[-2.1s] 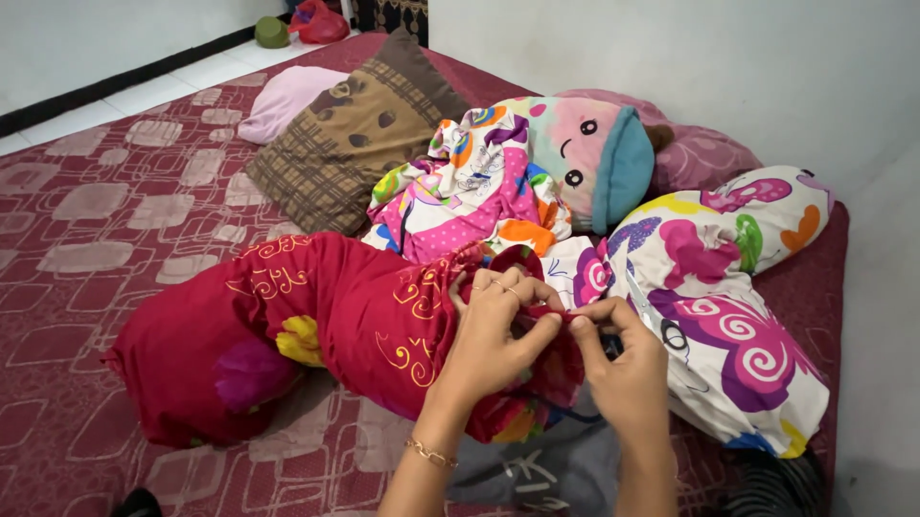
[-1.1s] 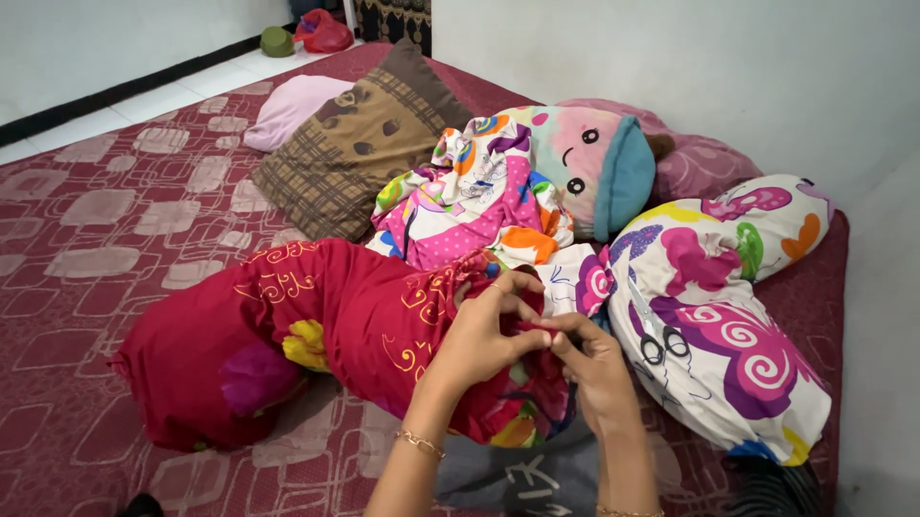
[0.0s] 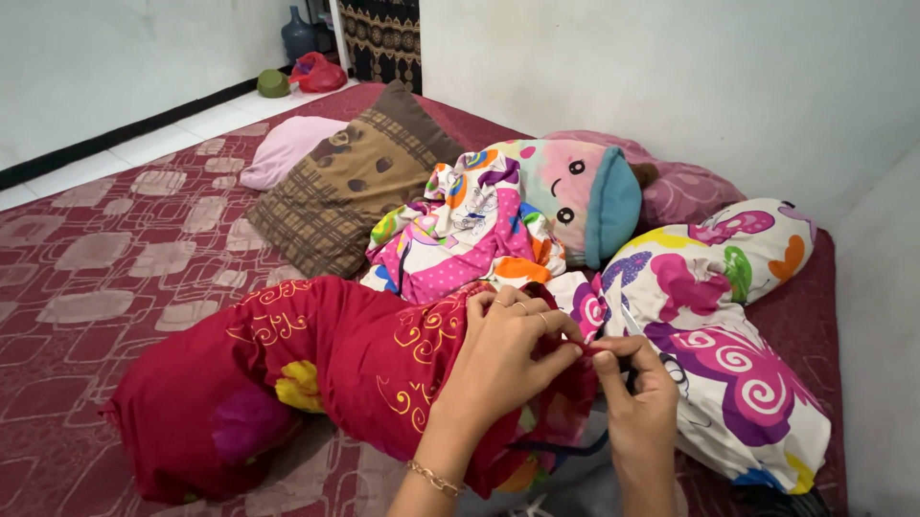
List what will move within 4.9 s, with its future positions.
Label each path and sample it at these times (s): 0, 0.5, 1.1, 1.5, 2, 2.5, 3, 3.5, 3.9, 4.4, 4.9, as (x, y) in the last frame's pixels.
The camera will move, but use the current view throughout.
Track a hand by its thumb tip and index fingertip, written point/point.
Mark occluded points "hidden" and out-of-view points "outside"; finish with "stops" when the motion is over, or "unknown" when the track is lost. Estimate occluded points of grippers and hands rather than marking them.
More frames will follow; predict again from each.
dark navy drawstring: (575, 449) (579, 458) (569, 456) (562, 455) (572, 452) (553, 386) (539, 405) (525, 425) (515, 439) (443, 443) (435, 460)
left hand: (579, 349)/(571, 346) (585, 368)/(582, 356) (551, 364)/(555, 360) (574, 373)/(571, 371) (536, 322)/(535, 326) (502, 263)/(507, 261) (474, 241)/(480, 241) (464, 232)/(465, 235) (461, 236)/(464, 239) (470, 244)/(475, 249) (478, 252)/(482, 257)
right hand: (600, 348)/(602, 354) (585, 367)/(589, 345) (585, 372)/(599, 375) (572, 371)/(585, 374) (575, 384)/(586, 381) (558, 375)/(585, 385) (551, 424)/(574, 411) (541, 431)/(531, 411) (521, 470)/(527, 453) (481, 475)/(462, 493) (463, 486)/(430, 448)

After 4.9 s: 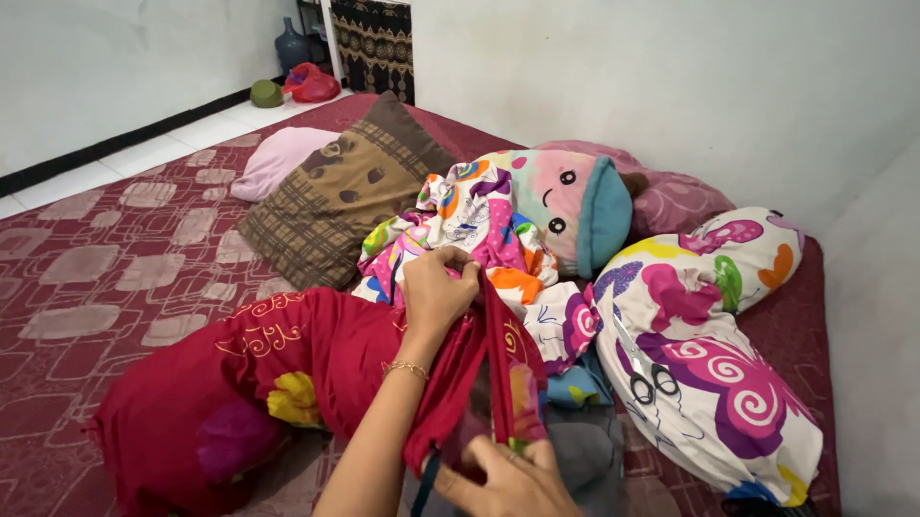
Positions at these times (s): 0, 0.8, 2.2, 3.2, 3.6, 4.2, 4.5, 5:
dark navy drawstring: (428, 478) (448, 495) (542, 480) (435, 435) (466, 425) (448, 451) (439, 465) (446, 484)
left hand: (471, 264)/(475, 269) (475, 282)/(478, 287) (461, 290)/(467, 298) (473, 304)/(474, 302) (477, 307)/(478, 304) (478, 307)/(477, 305) (479, 303)/(478, 303) (453, 289)/(452, 293)

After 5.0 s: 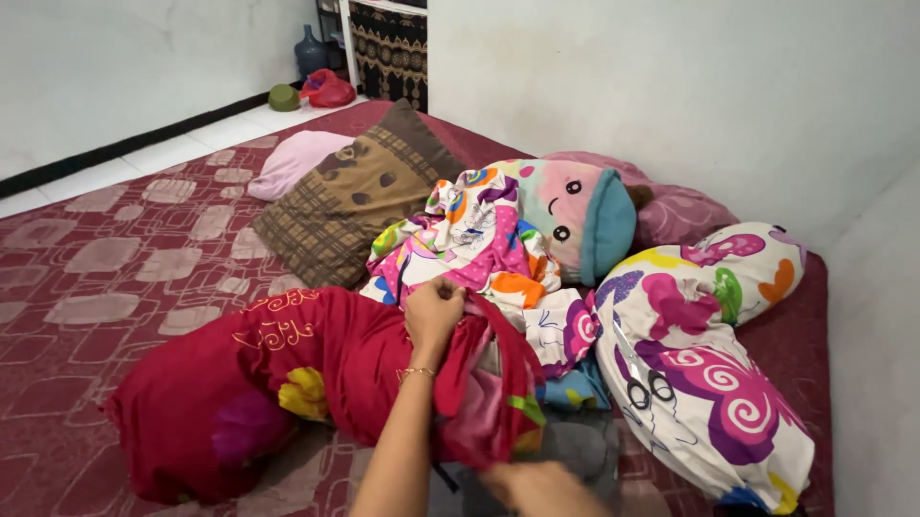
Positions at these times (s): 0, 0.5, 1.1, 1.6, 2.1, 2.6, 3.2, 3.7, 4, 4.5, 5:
dark navy drawstring: (446, 477) (487, 458) (612, 429) (598, 442) (606, 441) (602, 440) (597, 444) (589, 441) (598, 445) (616, 433) (603, 380)
left hand: (459, 290)/(458, 294) (460, 294)/(459, 298) (500, 319)/(501, 318) (577, 353)/(578, 350) (570, 354)/(555, 352) (585, 370)/(581, 361) (587, 373)/(583, 372) (587, 387)/(580, 340) (588, 388)/(570, 359) (511, 348)/(513, 356) (524, 331)/(523, 301)
right hand: (486, 515)/(486, 471) (508, 474)/(506, 466) (632, 366)/(626, 359) (594, 370)/(593, 365) (611, 370)/(608, 376) (606, 372)/(603, 377) (596, 375)/(594, 378) (585, 389)/(580, 370) (604, 378)/(602, 372) (651, 368)/(653, 363) (643, 329)/(643, 325)

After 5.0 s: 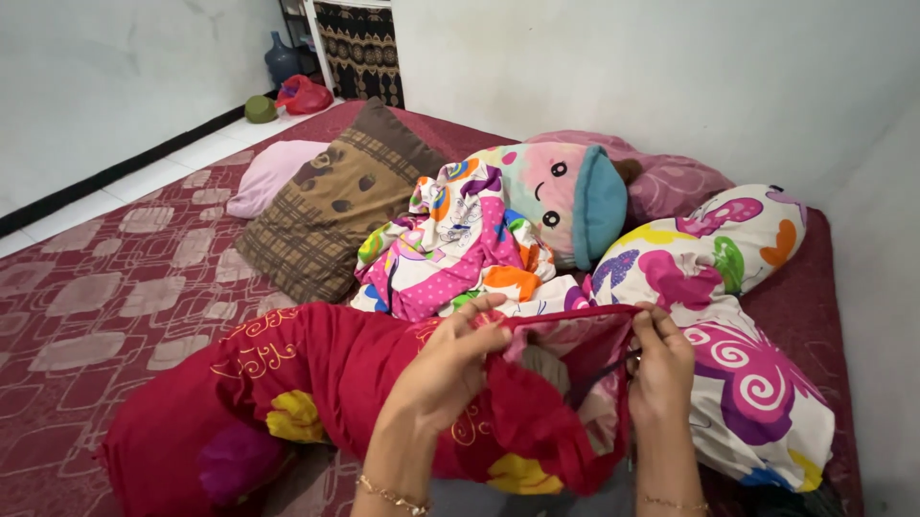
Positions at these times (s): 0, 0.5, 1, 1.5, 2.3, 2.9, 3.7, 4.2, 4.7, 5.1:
dark navy drawstring: (601, 373) (566, 375) (558, 371) (522, 417) (536, 432) (527, 436) (521, 442) (515, 439) (515, 448) (512, 446)
left hand: (510, 334)/(506, 301) (468, 367)/(448, 276) (447, 319)/(458, 286) (524, 330)/(510, 296) (558, 358)/(555, 355) (557, 360)/(554, 353) (558, 383)/(547, 352) (546, 374)/(540, 356) (537, 365)/(540, 358) (534, 370)/(519, 330)
right hand: (639, 313)/(638, 308) (618, 315)/(618, 314) (622, 322)/(621, 320) (588, 341)/(587, 333) (580, 359)/(577, 354) (577, 358)/(577, 354) (554, 378)/(548, 356) (555, 365)/(554, 361) (546, 369)/(552, 366) (536, 371)/(524, 359)

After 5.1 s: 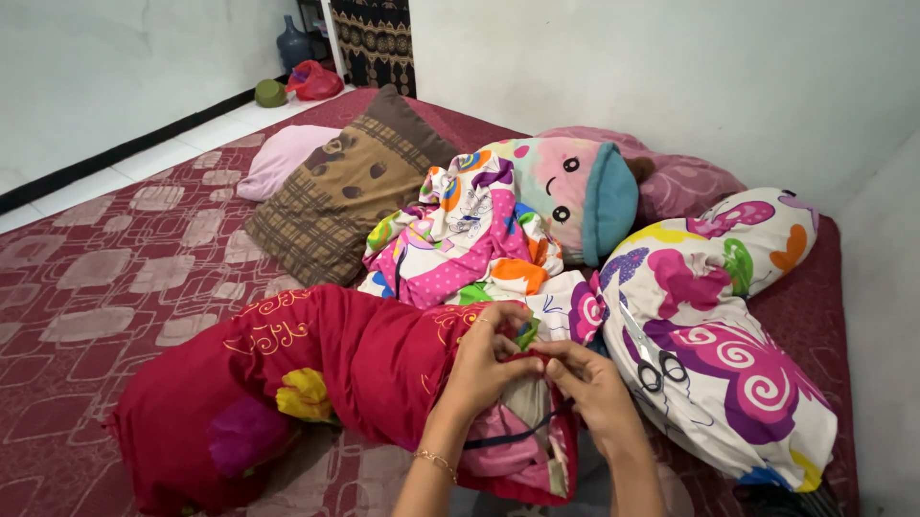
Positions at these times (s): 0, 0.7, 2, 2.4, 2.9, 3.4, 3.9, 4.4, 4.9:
left hand: (543, 361)/(529, 321) (545, 349)/(545, 342) (514, 325)/(516, 321) (499, 308)/(501, 304) (523, 327)/(524, 323) (530, 334)/(528, 332) (534, 343)/(533, 336) (528, 340)/(526, 336) (537, 354)/(539, 350)
right hand: (544, 362)/(532, 350) (561, 351)/(558, 345) (575, 412)/(587, 413) (580, 454)/(589, 445) (548, 339)/(552, 329) (545, 347)/(543, 340) (551, 344)/(553, 349) (551, 353)/(554, 354) (556, 362)/(556, 359)

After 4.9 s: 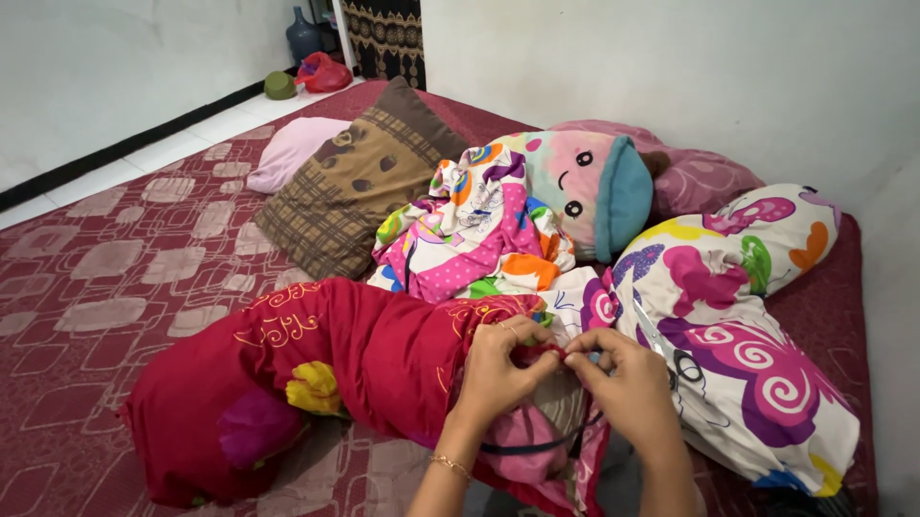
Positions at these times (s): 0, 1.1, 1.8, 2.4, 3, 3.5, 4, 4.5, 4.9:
dark navy drawstring: (535, 448) (557, 437) (574, 437) (558, 439) (560, 433) (560, 437) (564, 445) stops
left hand: (552, 351)/(554, 347) (586, 351)/(571, 358) (585, 355)/(585, 361) (583, 356)/(562, 353) (573, 350)/(568, 352) (573, 359)/(572, 356) (572, 367)/(570, 351) (572, 358)/(566, 354) (570, 351)/(565, 350)
right hand: (571, 359)/(570, 356) (591, 355)/(587, 354) (590, 366)/(594, 355) (595, 349)/(596, 345) (595, 343)/(596, 344) (587, 354)/(590, 351) (580, 369)/(576, 363) (582, 354)/(582, 350) (577, 350)/(582, 343)

